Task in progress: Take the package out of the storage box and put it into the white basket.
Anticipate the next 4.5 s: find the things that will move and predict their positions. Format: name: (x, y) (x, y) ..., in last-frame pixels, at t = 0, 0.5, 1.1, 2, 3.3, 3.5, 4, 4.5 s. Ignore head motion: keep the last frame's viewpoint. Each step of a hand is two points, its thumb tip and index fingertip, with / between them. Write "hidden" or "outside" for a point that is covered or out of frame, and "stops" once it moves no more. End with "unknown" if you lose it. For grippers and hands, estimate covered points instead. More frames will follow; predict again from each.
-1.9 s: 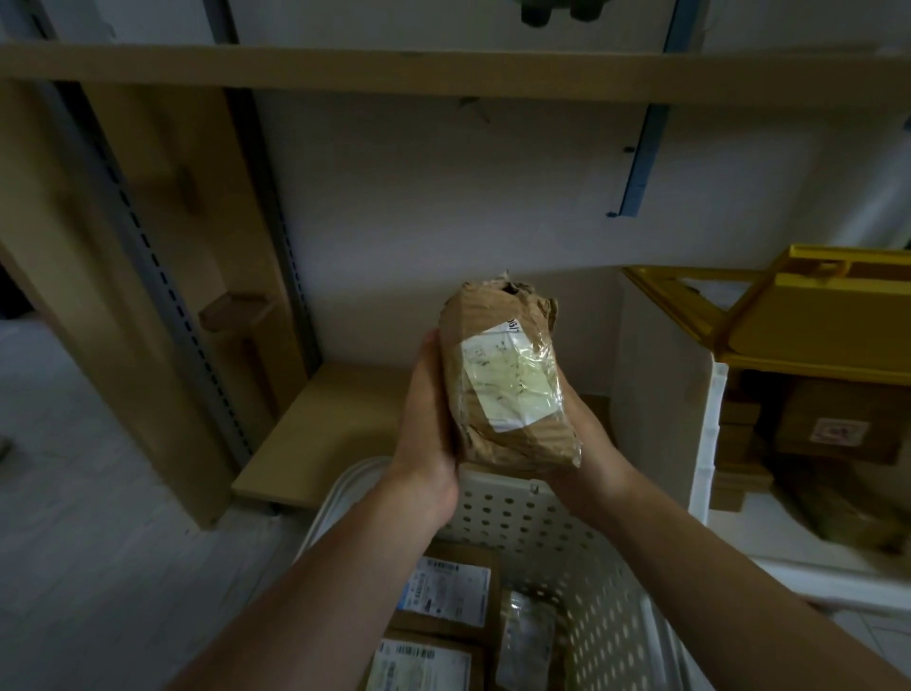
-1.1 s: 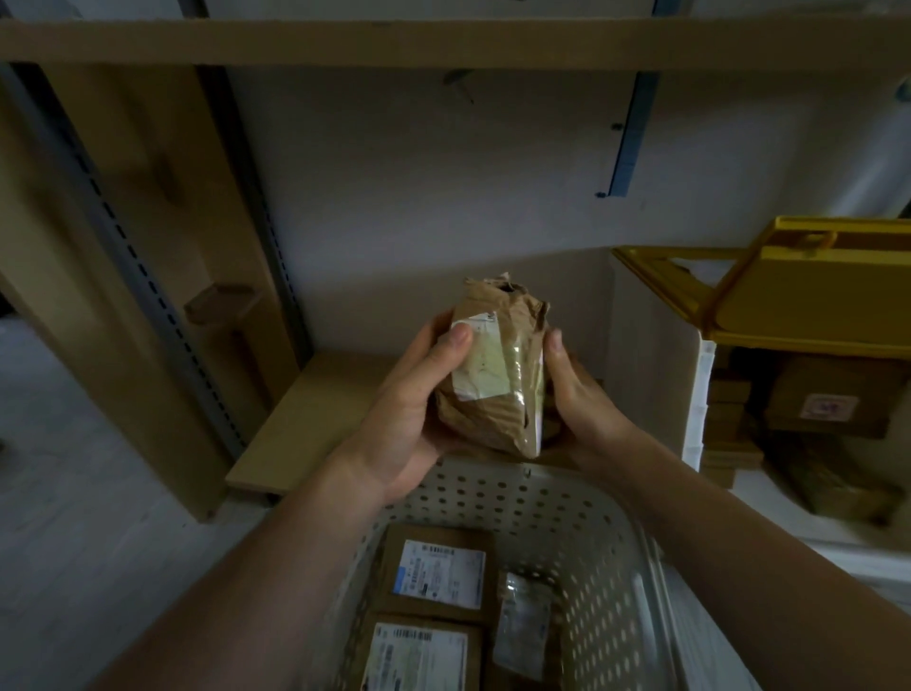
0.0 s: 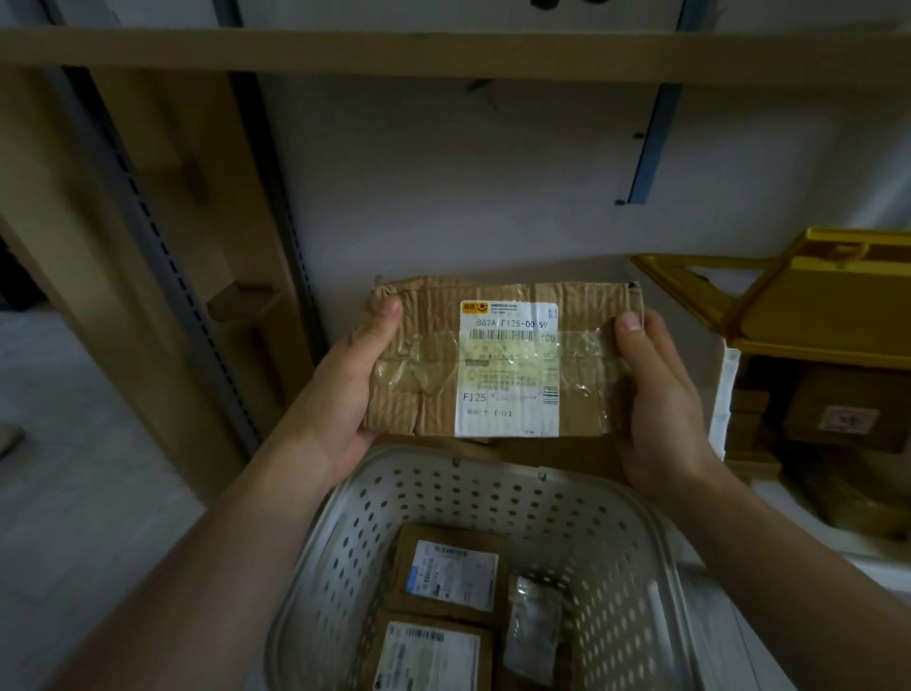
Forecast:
long crumpled taped cardboard parcel: (501, 358) (508, 362) (506, 364) (538, 532) (565, 638) (559, 638) (556, 644) (565, 655)
left hand: (401, 300)/(447, 314) (423, 309)/(450, 321) (415, 307)/(445, 321) (508, 543)/(523, 526) (556, 664)/(527, 611) (551, 659)/(518, 604) (538, 642)/(542, 647) (555, 544)/(547, 532)
right hand: (617, 318)/(596, 310) (627, 321)/(606, 305) (619, 319)/(599, 311) (549, 450)/(566, 437) (565, 605)/(605, 575) (562, 623)/(600, 585) (572, 629)/(578, 615) (560, 598)/(559, 568)

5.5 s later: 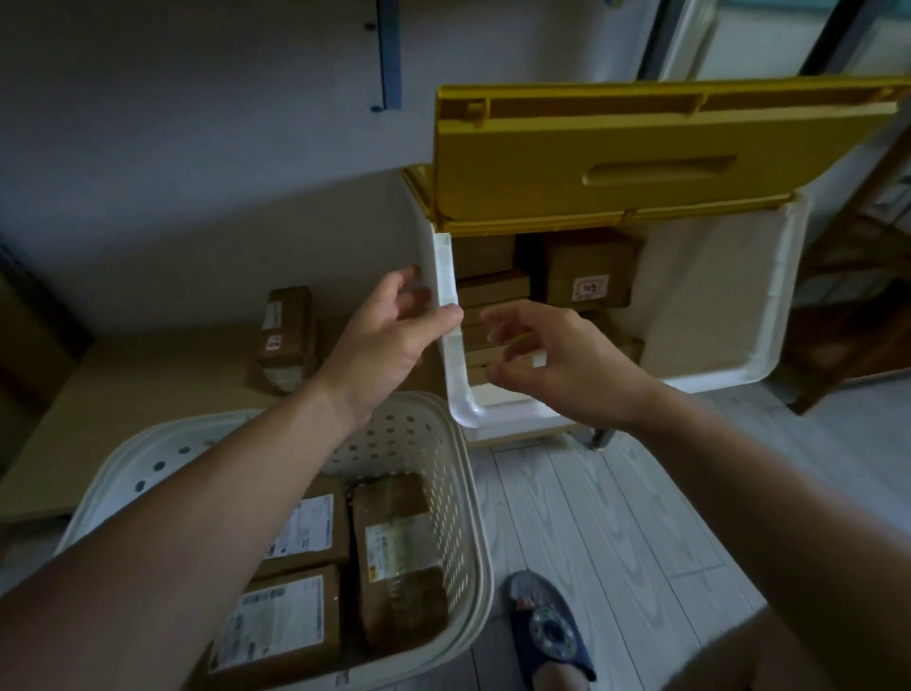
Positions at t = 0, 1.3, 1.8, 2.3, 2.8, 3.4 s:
large cardboard box with white label and red sticker: (587, 268) (600, 278) (629, 302) (620, 323) (605, 328) (426, 273)
left hand: (467, 308)/(440, 269) (458, 298)/(448, 309) (486, 304)/(445, 280) (512, 294)/(506, 268) (514, 279)/(529, 294) (285, 273)/(298, 251)
right hand: (480, 367)/(480, 313) (590, 244)/(612, 288) (659, 281)/(698, 329) (741, 317)/(692, 338) (763, 366)/(668, 346) (593, 223)/(515, 235)

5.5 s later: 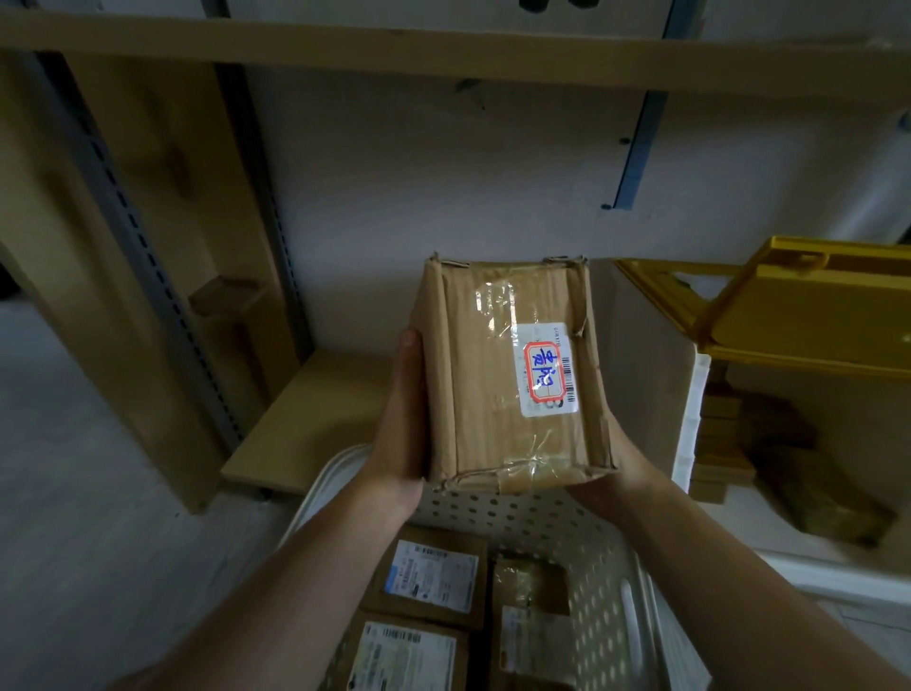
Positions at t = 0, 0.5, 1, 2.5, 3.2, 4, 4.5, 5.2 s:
large cardboard box with white label and red sticker: (512, 373) (476, 369) (458, 351) (474, 352) (466, 338) (463, 376) (483, 380) (493, 384)
left hand: (428, 381)/(475, 387) (458, 361)/(438, 330) (396, 345)/(424, 303) (375, 337)/(380, 311) (328, 304)/(402, 310) (398, 330)/(408, 305) (422, 338)/(413, 303) (430, 348)/(439, 324)
right hand: (541, 366)/(541, 398) (527, 346)/(480, 343) (531, 337)/(496, 357) (555, 358)/(580, 297) (549, 340)/(536, 335) (521, 368)/(522, 331) (550, 350)/(546, 325) (561, 346)/(545, 328)

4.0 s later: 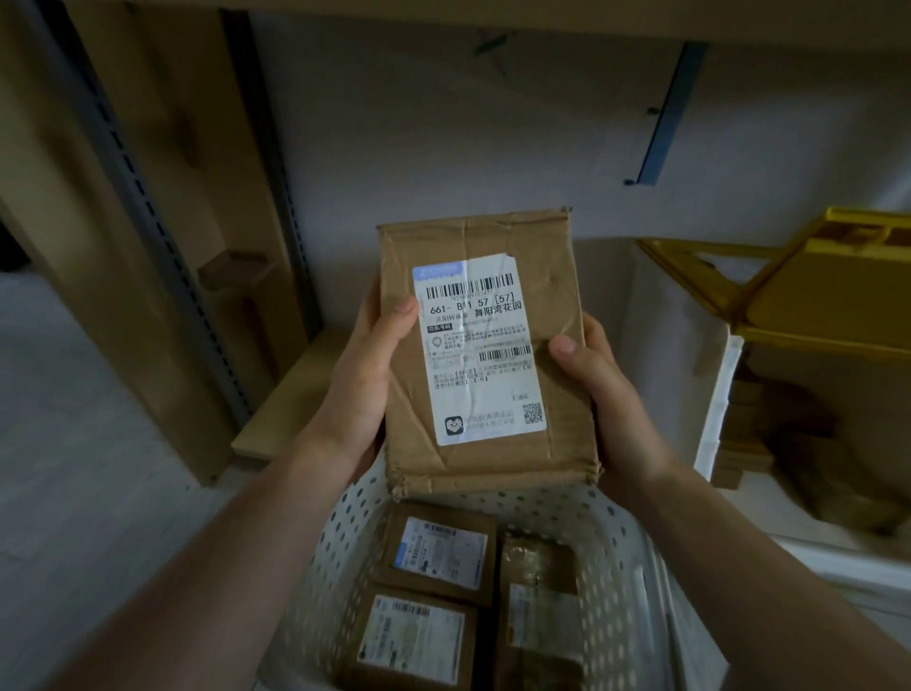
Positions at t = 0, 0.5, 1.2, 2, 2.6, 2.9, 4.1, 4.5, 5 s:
large cardboard box with white label and red sticker: (487, 352) (508, 357) (518, 361) (471, 443) (469, 517) (464, 555) (394, 557) (392, 561) (403, 553)
left hand: (418, 303)/(427, 279) (444, 312)/(432, 276) (452, 323)/(458, 299) (408, 398)/(417, 369) (417, 461)/(433, 449) (420, 500)/(438, 489) (370, 509)/(358, 473) (374, 514)/(381, 477) (404, 501)/(401, 451)
right hand: (547, 346)/(544, 309) (577, 328)/(570, 303) (589, 324)/(568, 306) (524, 393)/(497, 381) (507, 504)/(510, 460) (486, 529)/(497, 508) (430, 554)/(433, 540) (424, 562)/(432, 543) (432, 555)/(451, 479)

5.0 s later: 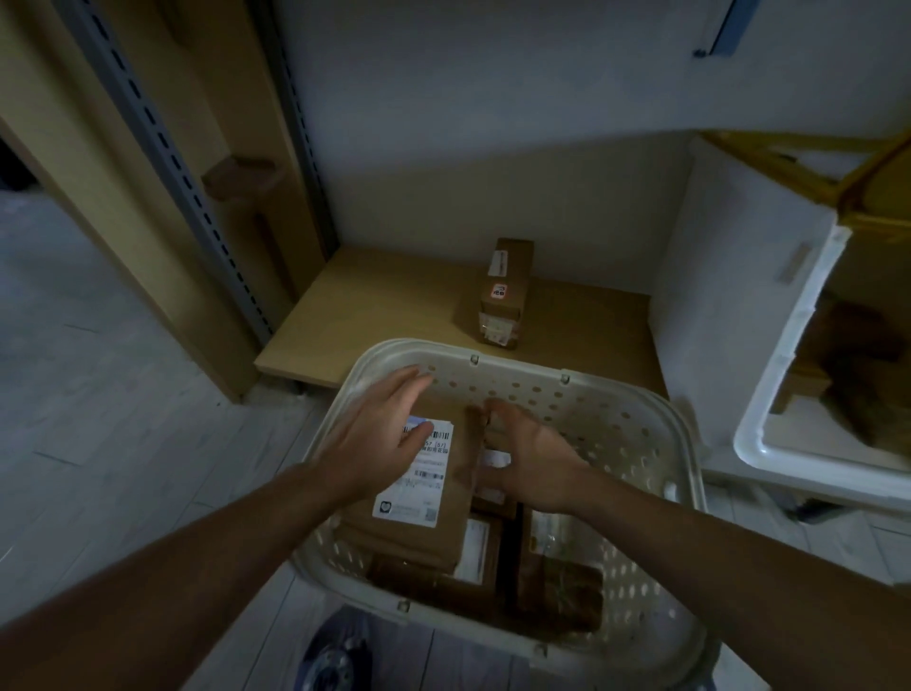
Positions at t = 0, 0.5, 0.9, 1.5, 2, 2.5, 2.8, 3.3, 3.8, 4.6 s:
small parcel wrapped in shiny tape: (871, 410) (871, 410) (871, 410) (871, 410) (869, 413) (867, 416) (866, 409) (883, 353) (871, 372) (532, 288)
left hand: (431, 416)/(426, 368) (546, 356)/(545, 280) (657, 358)/(667, 289) (895, 325)/(820, 215) (802, 296)/(775, 213) (799, 301)/(770, 214) (791, 301)/(765, 215) (848, 345)/(797, 258) (910, 337)/outside (535, 230)/(506, 196)
right hand: (460, 469)/(480, 397) (552, 441)/(594, 301) (662, 463)/(711, 299) (894, 432)/outside (843, 393)/(866, 350) (890, 404)/outside (876, 394)/outside outside outside (583, 297)/(614, 266)

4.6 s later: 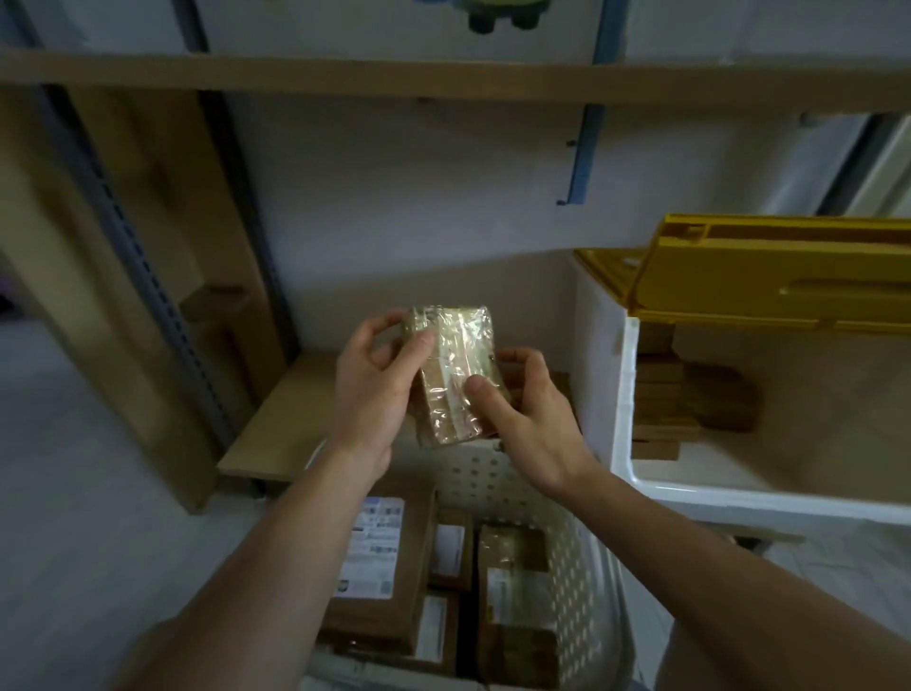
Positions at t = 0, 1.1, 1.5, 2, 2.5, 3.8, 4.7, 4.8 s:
small parcel wrapped in shiny tape: (455, 373) (445, 344) (462, 354) (466, 358) (469, 352) (472, 406) (482, 488) (482, 499)
left hand: (431, 334)/(412, 314) (447, 339)/(427, 315) (437, 337)/(453, 330) (443, 334)/(436, 330) (441, 333)/(434, 324) (444, 409)/(430, 373) (457, 491)/(456, 459) (445, 501)/(450, 463)
right hand: (466, 375)/(493, 353) (485, 352)/(471, 338) (459, 365)/(477, 348) (495, 351)/(507, 327) (501, 347)/(511, 315) (506, 391)/(505, 368) (491, 542)/(495, 449) (498, 552)/(491, 462)

